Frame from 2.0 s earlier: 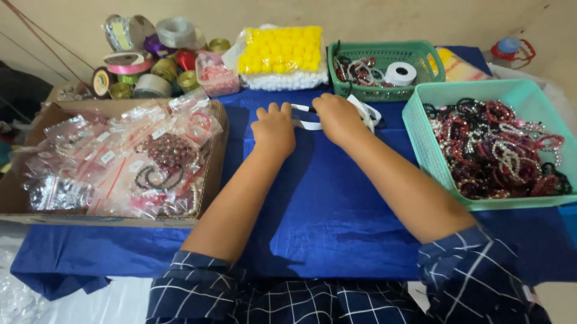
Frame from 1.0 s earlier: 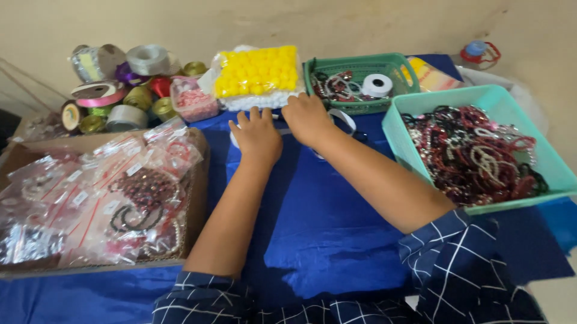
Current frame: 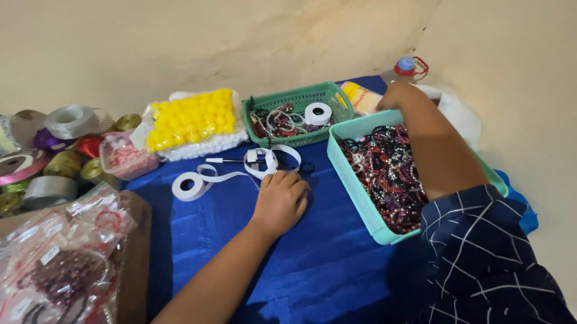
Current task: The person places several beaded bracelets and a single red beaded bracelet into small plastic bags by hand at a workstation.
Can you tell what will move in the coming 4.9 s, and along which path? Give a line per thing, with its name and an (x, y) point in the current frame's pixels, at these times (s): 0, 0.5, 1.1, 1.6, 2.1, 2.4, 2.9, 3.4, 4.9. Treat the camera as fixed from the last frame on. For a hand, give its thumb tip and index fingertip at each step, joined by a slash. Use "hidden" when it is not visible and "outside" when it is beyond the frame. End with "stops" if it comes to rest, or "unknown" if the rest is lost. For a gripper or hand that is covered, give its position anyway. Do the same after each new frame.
clear plastic packet with yellow label: (364, 99) (364, 94) (359, 81) (231, 269) (207, 277) (214, 270) (217, 263) (183, 256) (368, 68)
stack of small zip bags with red seals: (369, 102) (369, 97) (365, 79) (261, 229) (238, 252) (245, 250) (253, 245) (270, 226) (290, 217)
left hand: (306, 196)/(305, 189) (306, 195)/(305, 188) (302, 189)/(303, 183) (286, 236)/(245, 177) (258, 249)/(242, 207) (260, 256)/(248, 210) (259, 261)/(245, 207) (210, 244)/(190, 208) (285, 217)/(262, 187)
right hand: (377, 111)/(391, 98) (377, 113)/(388, 106) (371, 79)/(379, 63) (290, 190)/(281, 156) (285, 207)/(281, 207) (284, 223)/(280, 214) (287, 222)/(278, 215) (299, 205)/(300, 202) (392, 69)/(394, 66)

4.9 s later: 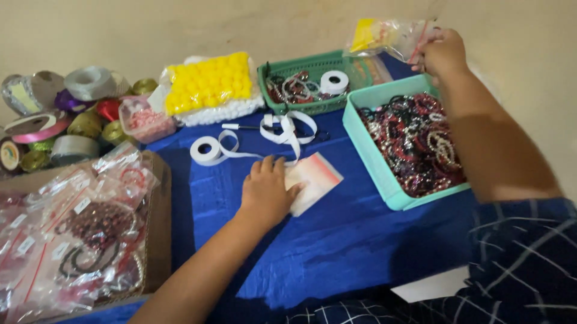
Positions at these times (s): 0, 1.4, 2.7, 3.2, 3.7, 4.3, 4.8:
clear plastic packet with yellow label: (392, 39) hidden hidden hidden (353, 75) stops
stack of small zip bags with red seals: (308, 183) (305, 187) (311, 72) (313, 85) (308, 89) stops
left hand: (302, 186)/(280, 157) (301, 201)/(273, 149) (287, 174)/(274, 161) (286, 173)/(273, 162) (275, 165)/(267, 160) (269, 180)/(267, 177) (255, 184)/(259, 187)
right hand: (415, 44)/(417, 40) (362, 82)/(360, 74) (321, 73)/(312, 61) (319, 81)/(318, 69) (307, 77)/(309, 70) (284, 180)/(283, 167) (297, 183)/(291, 183)

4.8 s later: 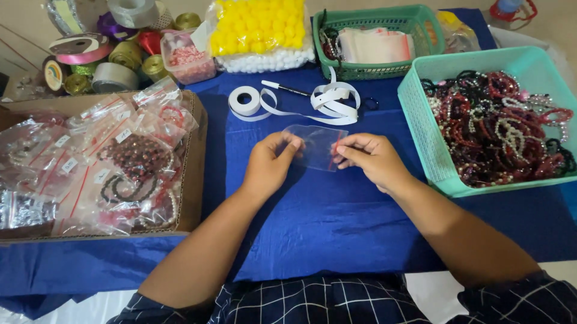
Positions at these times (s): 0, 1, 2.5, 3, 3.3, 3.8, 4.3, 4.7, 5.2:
small clear zip bag: (315, 148) (317, 163) (317, 167) (320, 161) (324, 162) (309, 154) stops
left hand: (298, 142)/(301, 146) (332, 186)/(322, 136) (324, 178)/(323, 141) (318, 178)/(321, 135) (333, 173)/(326, 142) (318, 167)/(309, 134) stops
right hand: (341, 148)/(334, 148) (340, 161)/(341, 153) (330, 171)/(328, 159) (332, 167)/(330, 160) (329, 168)/(329, 155) (460, 106)/(461, 95) (514, 109)/(507, 107) (514, 103)/(509, 103) (529, 66)/(520, 70)

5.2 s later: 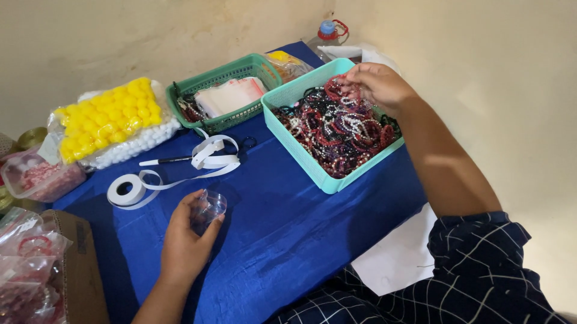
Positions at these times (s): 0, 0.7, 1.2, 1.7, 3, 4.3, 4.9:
small clear zip bag: (208, 211) (207, 212) (223, 256) (223, 256) (230, 248) (210, 214) (220, 219)
red beaded bracelet: (341, 89) (283, 128) (226, 220) (214, 212) (230, 194) (229, 200) (227, 207)
left hand: (222, 218)/(203, 192) (225, 219)/(195, 187) (202, 201)/(230, 206) (204, 211)/(193, 185) (229, 224)/(222, 202) (220, 222)/(193, 199) (231, 224)/(206, 203)
right hand: (350, 78)/(346, 82) (278, 113)/(272, 122) (227, 232)/(224, 223) (237, 251)/(229, 243) (235, 201)/(232, 197) (239, 203)/(237, 187) (236, 209)/(232, 200)

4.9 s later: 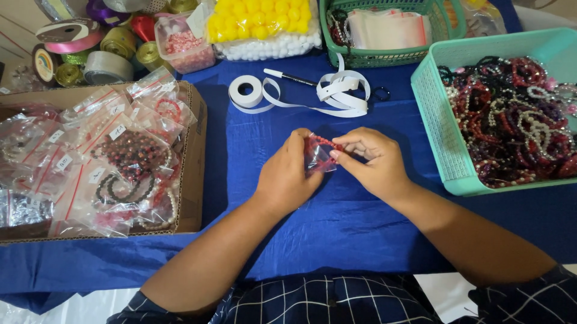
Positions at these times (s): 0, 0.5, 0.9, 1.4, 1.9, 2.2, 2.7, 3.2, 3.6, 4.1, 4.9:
small clear zip bag: (316, 157) (315, 164) (324, 152) (332, 156) (326, 166) (328, 168) (330, 179) (330, 178) (324, 168) stops
red beaded bracelet: (323, 148) (319, 161) (326, 147) (335, 149) (329, 176) (330, 179) (332, 187) (331, 187) (325, 180) stops
left hand: (324, 167)/(310, 136) (328, 171)/(309, 139) (334, 175)/(324, 135) (338, 179)/(338, 161) (318, 153)/(319, 147) (314, 144)/(317, 145) (325, 154)/(327, 151) (324, 154)/(325, 151) (310, 141)/(318, 142) stops
right hand: (335, 155)/(335, 144) (325, 168)/(323, 152) (348, 134)/(342, 130) (358, 127)/(349, 125) (346, 139)/(347, 124) (344, 142)/(347, 121) (337, 152)/(341, 126) (338, 150)/(345, 125) (344, 143)/(351, 116) stops

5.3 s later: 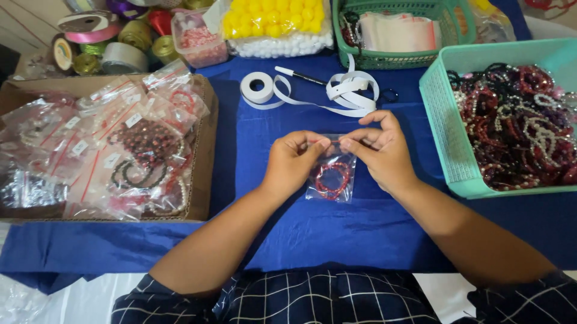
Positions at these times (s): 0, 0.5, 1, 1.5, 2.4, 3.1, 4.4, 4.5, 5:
small clear zip bag: (331, 168) (303, 141) (246, 113) (254, 113) stops
red beaded bracelet: (332, 179) (308, 153) (253, 126) (260, 120) stops
small clear zip bag: hidden hidden hidden hidden (391, 44) (393, 36) (323, 142) (324, 142) (318, 145)
left hand: (326, 142)/(328, 143) (292, 116)/(277, 96) (292, 122)/(276, 100) (313, 132)/(304, 109) (331, 165)/(336, 148) (331, 165)/(336, 146) (309, 135)/(308, 136) (310, 135)/(308, 135) (341, 170)/(331, 145)
right hand: (348, 142)/(364, 124) (321, 143)/(326, 135) (267, 116)/(268, 98) (325, 136)/(320, 122) (408, 50)/(403, 33) (412, 30)/(411, 26) (355, 140)/(348, 138) (353, 140)/(347, 138) (345, 149)/(342, 148)

